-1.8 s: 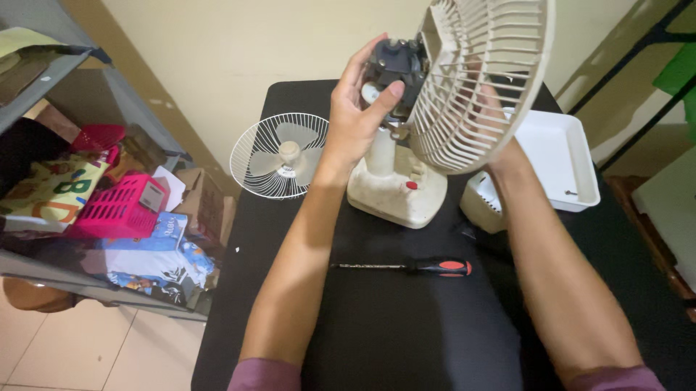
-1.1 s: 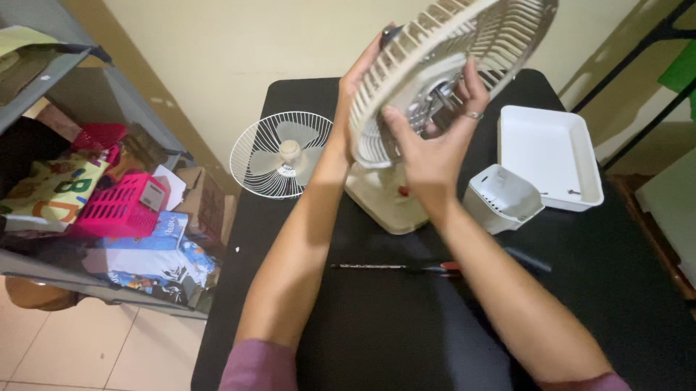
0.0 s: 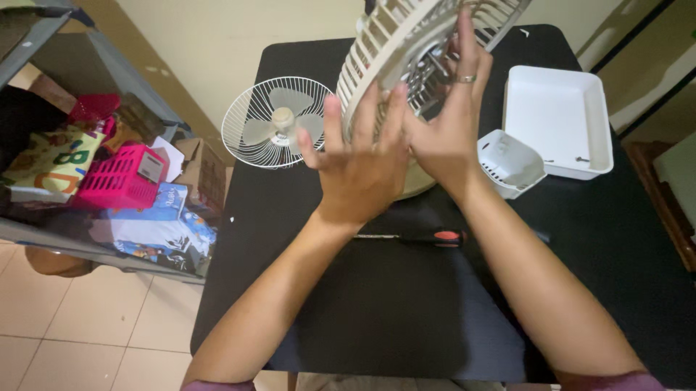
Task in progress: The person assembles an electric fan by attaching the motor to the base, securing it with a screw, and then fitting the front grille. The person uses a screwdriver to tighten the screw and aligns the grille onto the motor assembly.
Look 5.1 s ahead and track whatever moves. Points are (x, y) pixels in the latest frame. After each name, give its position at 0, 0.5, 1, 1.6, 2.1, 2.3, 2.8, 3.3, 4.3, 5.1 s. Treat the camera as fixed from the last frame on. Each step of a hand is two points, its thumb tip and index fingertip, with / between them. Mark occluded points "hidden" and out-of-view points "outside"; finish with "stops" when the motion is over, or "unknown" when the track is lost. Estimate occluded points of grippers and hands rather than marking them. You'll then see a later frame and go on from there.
cream plastic rear fan grille: (422, 54) (423, 75) (453, 123) (382, 186) (335, 205) (344, 211) (342, 214) (418, 147) (460, 147) (413, 37)
small dark screw: hidden hidden hidden (535, 170) (535, 170) (535, 170) (551, 137) hidden hidden hidden
left hand: (397, 131)/(400, 91) (426, 170)/(440, 135) (463, 187)/(479, 152) (451, 214)/(441, 192) (418, 254)/(411, 234) (411, 260)/(405, 238) (410, 252)/(409, 226) (454, 192)/(454, 153) (376, 187)/(364, 138) (329, 84)/(335, 50)
right hand: (394, 93)/(471, 22) (417, 117)/(480, 50) (462, 137)/(460, 108) (568, 162)/(564, 155) (573, 151)/(574, 146) (557, 160)/(555, 154) (562, 132)/(561, 128) (526, 123)/(535, 94) (514, 91)/(519, 79) (486, 1)/outside

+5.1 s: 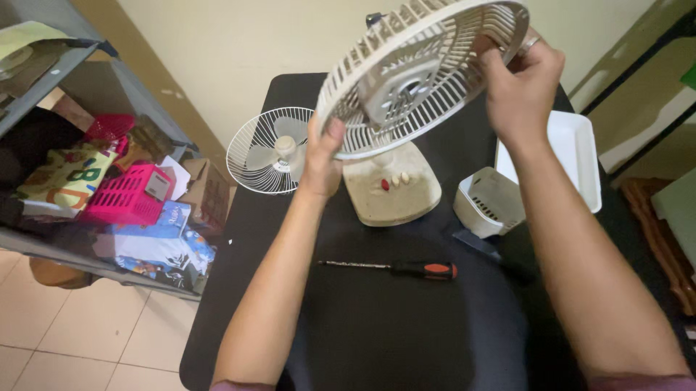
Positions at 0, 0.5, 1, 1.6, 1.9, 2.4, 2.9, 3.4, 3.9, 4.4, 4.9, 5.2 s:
cream plastic rear fan grille: (419, 78) (429, 81) (425, 70) (392, 41) (389, 39) (390, 36) (390, 35) (392, 36) (390, 38) (391, 50) (376, 125) (377, 96)
small dark screw: hidden hidden hidden hidden (399, 64) (366, 55) (367, 55) (373, 57) (372, 56) (374, 59) stops
red and black screwdriver: (389, 267) (389, 267) (389, 267) (389, 267) (389, 267) (389, 267) (389, 267) (389, 267) (389, 267) (389, 267) (389, 269) (481, 229)
left hand: (337, 120)/(344, 86) (379, 169)/(346, 91) (384, 125)/(362, 97) (357, 90)/(340, 60) (355, 88)/(337, 59) (357, 88)/(336, 64) (359, 87)/(338, 63) (352, 102)/(340, 63) (361, 103)/(339, 68) (365, 106)/(341, 71) (358, 112)/(345, 100) (359, 107)/(335, 80)
right hand: (490, 49)/(481, 39) (479, 29)/(472, 35) (483, 42)/(502, 18) (475, 42)/(486, 23) (400, 69)/(402, 59) (366, 61)/(369, 48) (371, 61)/(369, 50) (376, 73)/(371, 54) (372, 91)/(370, 56) (376, 114)/(378, 84) (400, 280)/(403, 254) (484, 249)/(485, 224)

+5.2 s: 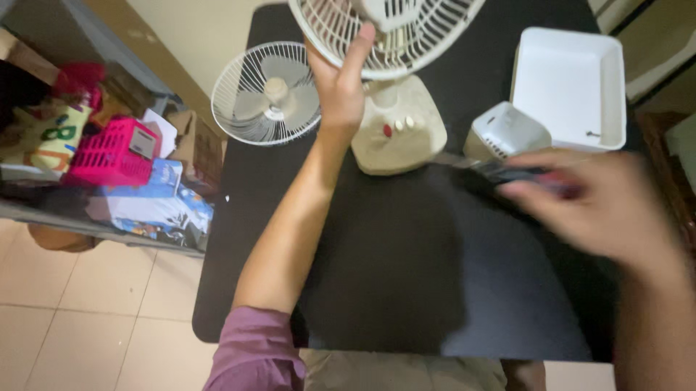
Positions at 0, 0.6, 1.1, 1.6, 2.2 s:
cream plastic rear fan grille: (386, 20) outside outside outside outside
red and black screwdriver: (500, 172) (494, 8) (500, 7) (491, 13) outside
left hand: (366, 34)/(336, 3) (371, 27)/outside stops
right hand: (506, 190)/(508, 164) (538, 31)/(545, 11) (552, 52)/(559, 30) (532, 54)/(543, 35) (553, 20)/(565, 1)

